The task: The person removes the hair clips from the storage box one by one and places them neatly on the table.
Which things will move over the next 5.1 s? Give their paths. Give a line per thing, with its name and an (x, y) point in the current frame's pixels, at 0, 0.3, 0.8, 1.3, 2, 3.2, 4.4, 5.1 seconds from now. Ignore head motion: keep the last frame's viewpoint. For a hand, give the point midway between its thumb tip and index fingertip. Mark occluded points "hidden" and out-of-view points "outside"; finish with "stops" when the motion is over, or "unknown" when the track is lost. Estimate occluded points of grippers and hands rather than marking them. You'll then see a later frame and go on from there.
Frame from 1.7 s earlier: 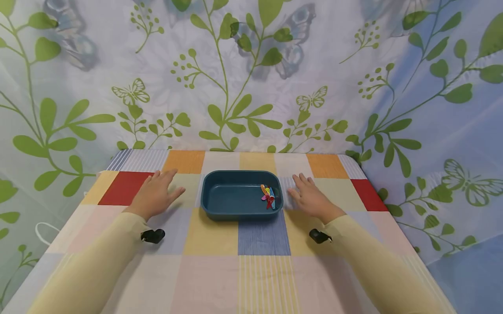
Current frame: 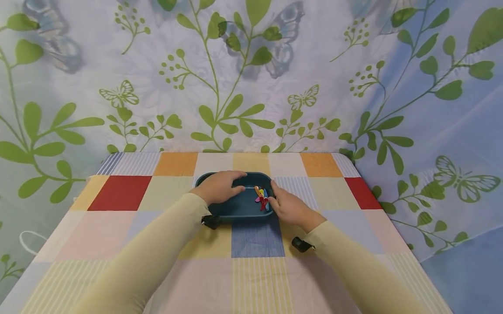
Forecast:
orange hair clip: (257, 190) (257, 190) (257, 190) (257, 190) (257, 190) (257, 192) (247, 181) (214, 167)
left hand: (250, 182) (255, 183) (258, 180) (262, 183) (262, 194) (260, 198) (256, 185) (223, 170)

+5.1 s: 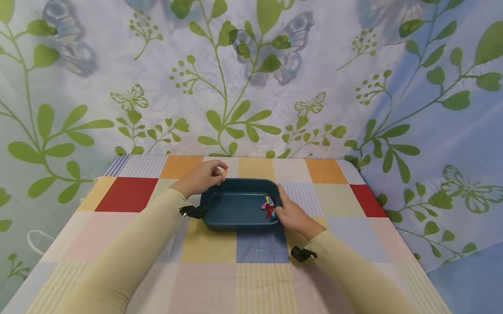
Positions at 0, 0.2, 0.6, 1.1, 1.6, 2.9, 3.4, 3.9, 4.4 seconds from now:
orange hair clip: (222, 171) (207, 172) (180, 179) (159, 187) (157, 190) (193, 192) stops
left hand: (229, 174) (214, 175) (187, 181) (166, 189) (162, 192) (198, 193) stops

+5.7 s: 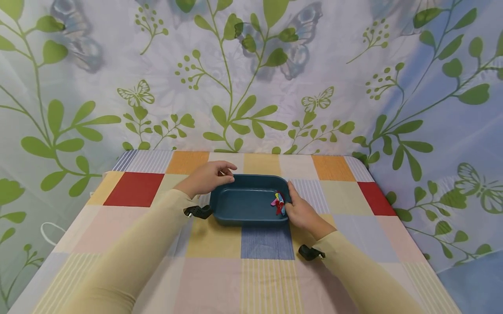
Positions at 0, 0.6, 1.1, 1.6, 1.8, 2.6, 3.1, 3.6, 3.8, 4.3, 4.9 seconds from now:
left hand: (239, 175) (261, 180) (273, 187) (280, 194) (280, 197) (280, 204) (280, 203) (280, 199) (281, 197) (280, 192) (279, 191)

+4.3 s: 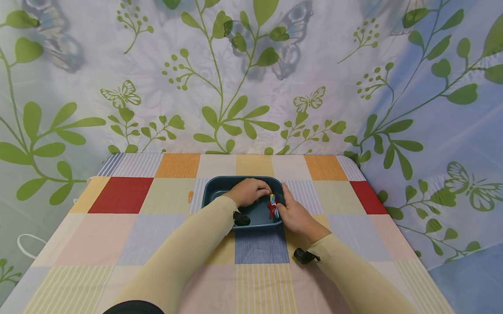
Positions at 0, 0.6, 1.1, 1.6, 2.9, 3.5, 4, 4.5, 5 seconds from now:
pink hair clip: (268, 198) (267, 197) (267, 198) (263, 185) (183, 185) (182, 192) stops
left hand: (274, 194) (272, 192) (273, 194) (271, 186) (188, 185) (187, 192) stops

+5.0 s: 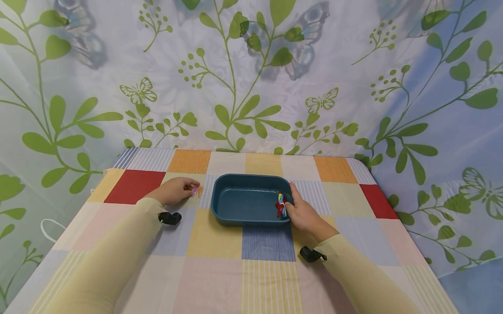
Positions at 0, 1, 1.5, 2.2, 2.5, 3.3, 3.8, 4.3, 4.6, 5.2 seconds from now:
left hand: (199, 190) (201, 192) (201, 192) (211, 174) (237, 175) (270, 186) (280, 192) (285, 204) (285, 210) (283, 214)

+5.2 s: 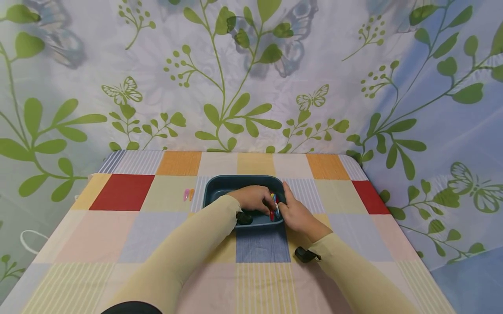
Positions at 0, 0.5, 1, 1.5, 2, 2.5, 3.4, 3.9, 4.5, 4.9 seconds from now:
red hair clip: (273, 205) (273, 202) (271, 202) (271, 200) (272, 201) (269, 199) (251, 171) (212, 170) (178, 182) (177, 187)
left hand: (276, 214) (275, 213) (273, 210) (275, 204) (276, 203) (274, 203) (259, 173) (220, 173) (184, 185) (183, 190)

